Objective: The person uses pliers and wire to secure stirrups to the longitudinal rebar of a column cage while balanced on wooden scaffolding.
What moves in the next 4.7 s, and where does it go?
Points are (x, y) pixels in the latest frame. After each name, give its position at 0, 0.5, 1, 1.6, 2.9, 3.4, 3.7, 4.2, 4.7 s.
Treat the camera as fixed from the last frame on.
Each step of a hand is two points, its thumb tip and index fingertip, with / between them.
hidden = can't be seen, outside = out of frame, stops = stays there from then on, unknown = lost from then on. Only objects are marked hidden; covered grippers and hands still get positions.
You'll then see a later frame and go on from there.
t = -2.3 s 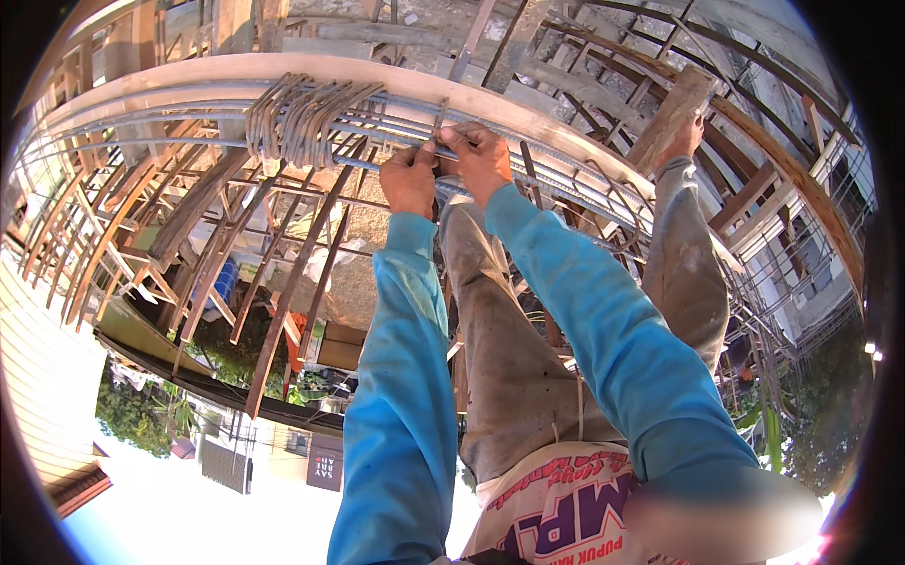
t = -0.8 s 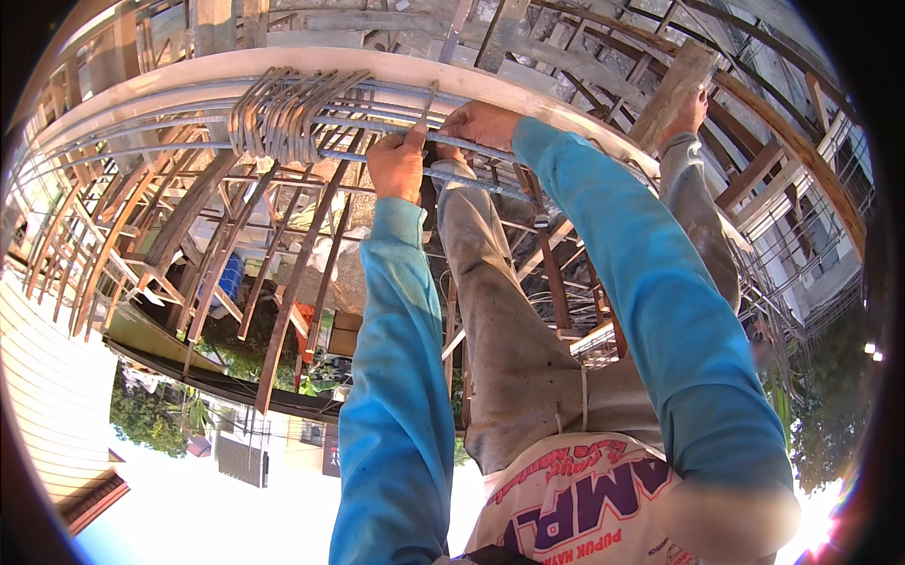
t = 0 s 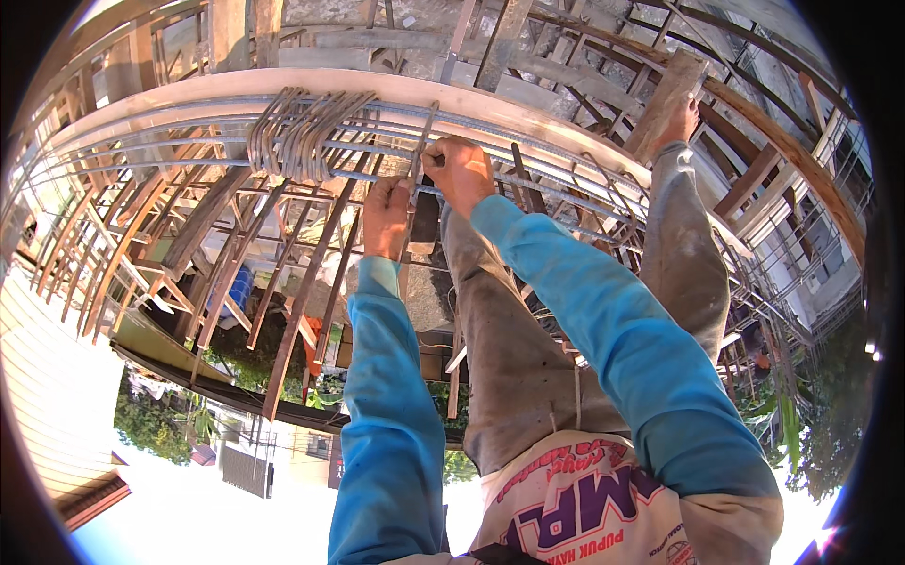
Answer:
steel pliers with orange-banded handles: (525, 181) (525, 181) (525, 181) (525, 181) (532, 200) (514, 165) (499, 168) (455, 143) (446, 140)
thin tie wire: (419, 169) (428, 154) (430, 185) (432, 186) (464, 227) (482, 220) (477, 223) (480, 214) (473, 222)
left hand: (411, 185)/(413, 182) (439, 158)/(433, 148) (457, 223)/(443, 192) (452, 211)/(440, 187) (474, 248)/(490, 246) (501, 235)/(511, 240) (492, 241)/(501, 243) (507, 235)/(515, 234) (505, 240)/(514, 239)
right hand: (424, 158)/(431, 155) (435, 164)/(437, 156) (418, 161)/(430, 161) (529, 226)/(549, 210) (531, 216)/(521, 196) (532, 197)/(504, 149) (525, 203)/(495, 160) (497, 160)/(457, 142) (491, 137)/(448, 127)

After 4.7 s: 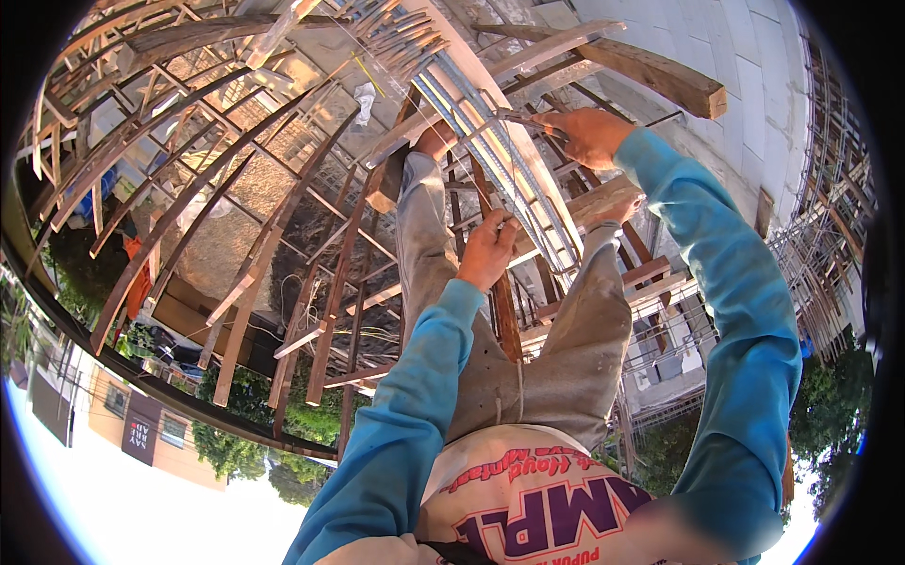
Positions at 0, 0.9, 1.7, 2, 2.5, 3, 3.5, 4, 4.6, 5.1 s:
steel pliers with orange-banded handles: (543, 124) (477, 174) (514, 187) (515, 189) (513, 183) (472, 172) (514, 184) (526, 174) (490, 178) (495, 176)
thin tie wire: (503, 195) (467, 160) (497, 118) stops
left hand: (516, 224)/(518, 227) (460, 214)/(470, 208) (521, 154)/(525, 164) (519, 150)/(525, 158) (519, 154)/(525, 166) (479, 168)/(485, 170) (525, 164)/(521, 163) (540, 162)/(537, 164) (511, 155)/(509, 165) (512, 168)/(509, 178)
right hand: (577, 146)/(541, 117) (471, 172)/(477, 165) (526, 197)/(510, 218) (523, 201)/(506, 217) (510, 214)/(501, 225) (436, 196)/(422, 205) (503, 227)/(502, 237) (526, 216)/(560, 207) (472, 195)/(464, 213) (465, 222)/(470, 228)

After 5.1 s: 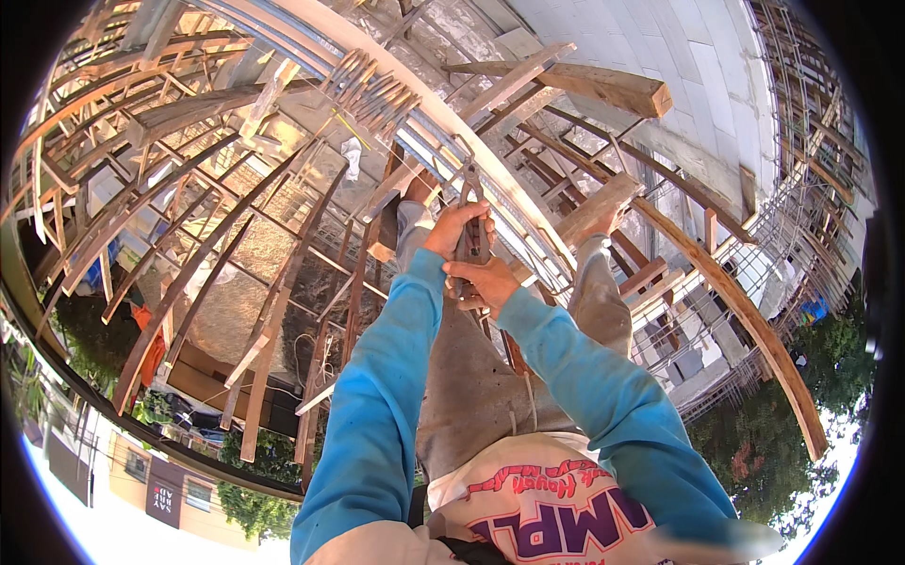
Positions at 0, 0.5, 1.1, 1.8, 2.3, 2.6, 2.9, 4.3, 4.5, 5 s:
steel pliers with orange-banded handles: (474, 215) (523, 179) (511, 152) (507, 150) (509, 153) (513, 149) (517, 135) (521, 166) (510, 181) (519, 163)
left hand: (486, 205)/(486, 214) (489, 171)/(481, 174) (462, 173)/(455, 168) (456, 178)/(453, 172) (459, 179)/(455, 171) (458, 178)/(455, 171) (463, 178)/(459, 167) (491, 184)/(474, 178) (454, 187)/(446, 162) (460, 192)/(459, 170)
right hand: (452, 260)/(458, 265) (553, 204)/(564, 178) (557, 136)/(555, 125) (552, 139)/(539, 131) (565, 145)/(536, 128) (564, 139)/(532, 124) (547, 124)/(536, 113) (560, 182)/(539, 148) (549, 216)/(538, 177) (569, 172)/(547, 137)

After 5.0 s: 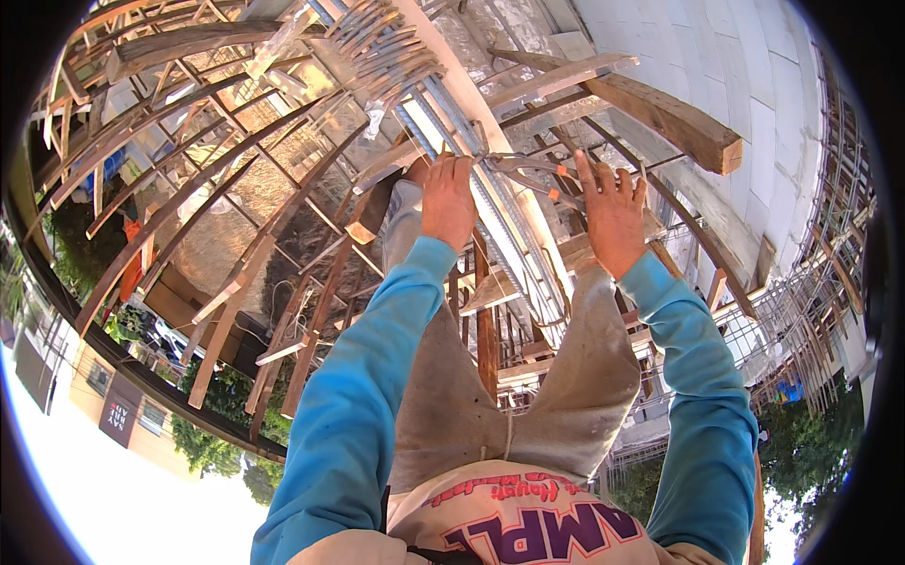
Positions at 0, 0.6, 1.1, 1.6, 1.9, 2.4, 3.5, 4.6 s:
steel pliers with orange-banded handles: (544, 175) (556, 110) (514, 129) (517, 155) (563, 182) (548, 171) (542, 176) (551, 189)
left hand: (467, 189)/(472, 163) (478, 184)/(472, 160) (468, 181)/(469, 165) (476, 184)/(475, 160) (470, 192)/(430, 174) (453, 163)/(446, 162) (456, 137)/(497, 148) (467, 145)/(495, 146)
right hand: (600, 202)/(586, 154) (570, 155)/(573, 137) (550, 145)/(542, 132) (559, 182)/(546, 156) (595, 212)/(576, 176) (592, 203)/(564, 167) (599, 196)/(587, 174) (565, 206)/(569, 224)

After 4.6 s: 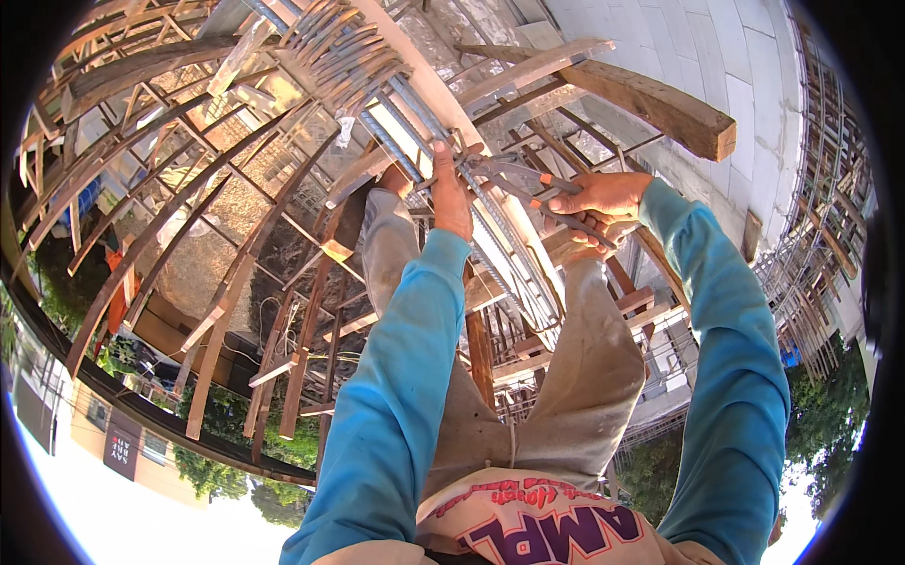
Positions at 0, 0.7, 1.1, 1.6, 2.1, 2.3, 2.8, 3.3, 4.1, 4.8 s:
steel pliers with orange-banded handles: (534, 189) (537, 176) (537, 179) (546, 174) (544, 186) (543, 190) (544, 178) (540, 219) (605, 331) (574, 460)
left hand: (441, 149)/(471, 147) (516, 149)/(542, 166) (535, 160)/(552, 170) (531, 140)/(549, 161) (527, 153)/(546, 172) (527, 157)/(547, 176) (533, 148)/(551, 165) (536, 187)/(552, 195) (416, 306)/(418, 315) (587, 476)/(574, 449)
right hand: (551, 207)/(557, 225) (577, 231)/(581, 210) (573, 216)/(585, 207) (587, 228)/(586, 202) (583, 248)/(597, 220) (586, 259)/(586, 202) (588, 220)/(604, 184) (560, 237)/(566, 273) (606, 376)/(612, 355) (540, 492)/(571, 451)

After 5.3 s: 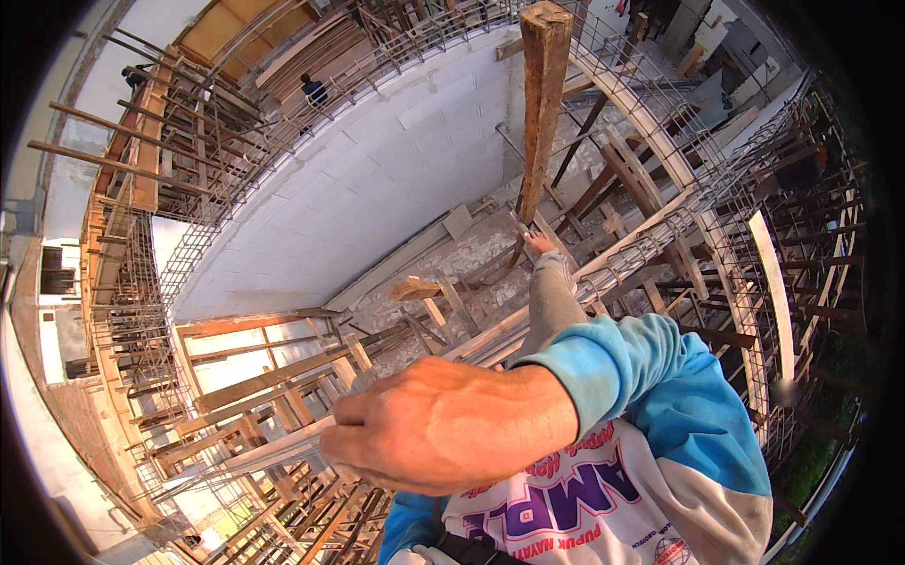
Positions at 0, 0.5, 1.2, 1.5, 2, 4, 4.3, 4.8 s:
steel pliers with orange-banded handles: hidden hidden (450, 424) (447, 428) (445, 440) (517, 419) (531, 413) (533, 415)
left hand: (422, 383)/(436, 389) (427, 403)/(434, 411) (430, 419)/(440, 417) (433, 421)/(442, 418) (431, 430)/(439, 431) (523, 421)/(510, 426) (534, 420)/(518, 419) (533, 414)/(522, 414)
right hand: (376, 470)/(354, 444) outside/(303, 548) outside (537, 37)/(611, 22) (547, 15)/(594, 5) (584, 56)/(621, 39) (592, 308)/(594, 305) (571, 312)/(577, 301)

